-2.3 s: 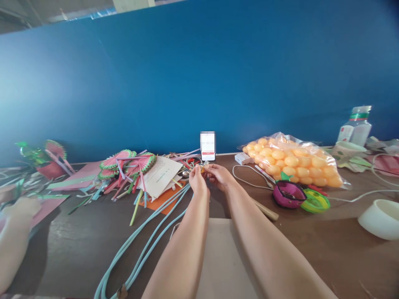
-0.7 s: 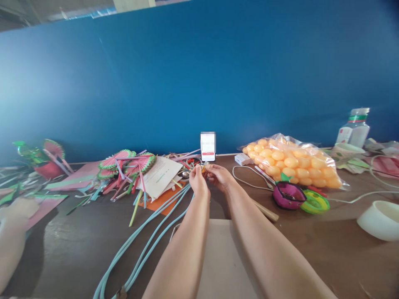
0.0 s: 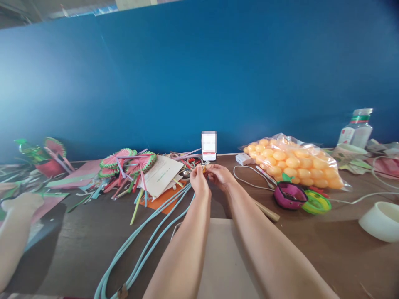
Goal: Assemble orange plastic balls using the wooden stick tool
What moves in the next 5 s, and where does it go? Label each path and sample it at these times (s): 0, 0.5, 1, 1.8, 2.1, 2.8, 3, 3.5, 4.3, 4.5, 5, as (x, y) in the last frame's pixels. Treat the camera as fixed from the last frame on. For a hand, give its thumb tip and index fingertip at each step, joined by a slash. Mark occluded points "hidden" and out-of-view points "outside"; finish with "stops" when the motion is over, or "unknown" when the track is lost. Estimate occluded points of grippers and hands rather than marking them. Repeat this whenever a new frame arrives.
wooden-handled hammer: (262, 208) (262, 208) (262, 208) (262, 208) (262, 208) (262, 208) (262, 208) (238, 194) (248, 181) stops
right hand: (204, 167)/(208, 168) (204, 167)/(208, 169) (203, 167)/(209, 169) (203, 166)/(208, 170) (205, 162)/(207, 168) (207, 161)/(211, 168) (213, 160)/(215, 163) (222, 182)/(225, 180) (219, 169)/(218, 166) stops

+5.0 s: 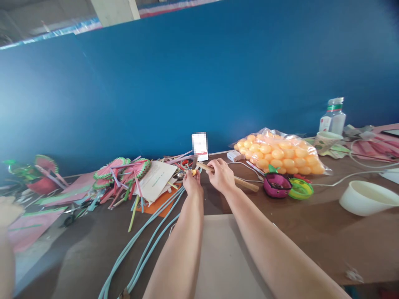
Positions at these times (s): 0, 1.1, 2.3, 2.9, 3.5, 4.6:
right hand: (210, 169)/(208, 167) (211, 168)/(210, 164) (211, 169)/(209, 166) (210, 169)/(209, 166) (211, 169)/(209, 166) (218, 172)/(217, 169)

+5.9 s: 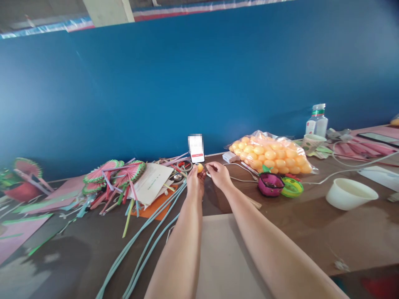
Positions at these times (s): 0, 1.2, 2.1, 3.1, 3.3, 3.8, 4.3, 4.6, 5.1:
small orange plastic ball: (200, 168) (203, 168) (204, 167) (205, 167) (205, 168) (206, 175) stops
left hand: (196, 164)/(199, 165) (200, 165)/(202, 161) (202, 164)/(202, 159) (205, 164)/(203, 159) (203, 165)/(203, 162) (204, 169)/(204, 169) stops
right hand: (208, 166)/(204, 165) (204, 165)/(205, 165) (207, 162)/(207, 164) (206, 163)/(208, 165) (209, 162)/(209, 165) (231, 158)/(230, 158) (271, 185)/(270, 186) (276, 185)/(271, 187) (274, 185)/(271, 186)

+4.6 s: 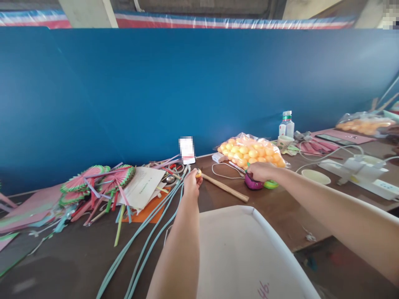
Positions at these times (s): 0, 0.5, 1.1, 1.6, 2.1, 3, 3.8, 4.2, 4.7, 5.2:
small orange plastic ball: (199, 174) (199, 174) (198, 173) (198, 174) (198, 173) (193, 173) (192, 169) (191, 169) (181, 172) (184, 171)
left hand: (196, 169)/(196, 170) (196, 169)/(197, 170) (196, 169)/(196, 169) (195, 168)/(197, 170) (195, 168)/(196, 169) (190, 169)/(190, 167) (189, 167)/(189, 164) (189, 166)/(188, 163) (177, 169)/(176, 168) (179, 168)/(178, 168)
right hand: (260, 179)/(255, 181) (258, 179)/(256, 181) (256, 178)/(256, 180) (256, 179)/(256, 181) (231, 160)/(234, 159) (201, 163)/(203, 161) (199, 163)/(198, 161) (199, 163)/(201, 164) (210, 156)/(211, 157) (211, 174)/(214, 174)

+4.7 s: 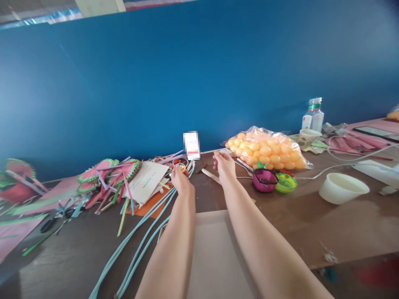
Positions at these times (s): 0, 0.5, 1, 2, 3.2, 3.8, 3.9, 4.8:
small orange plastic ball: (183, 169) (185, 168) (187, 170) (193, 169) (199, 166) stops
left hand: (179, 165)/(178, 164) (180, 164)/(180, 165) (183, 165)/(184, 167) (188, 163)/(189, 163) (198, 162)/(198, 160) stops
right hand: (214, 153)/(215, 153) (213, 172)/(217, 173) (215, 187)/(218, 182) (204, 175)/(206, 178) (202, 166)/(204, 164) stops

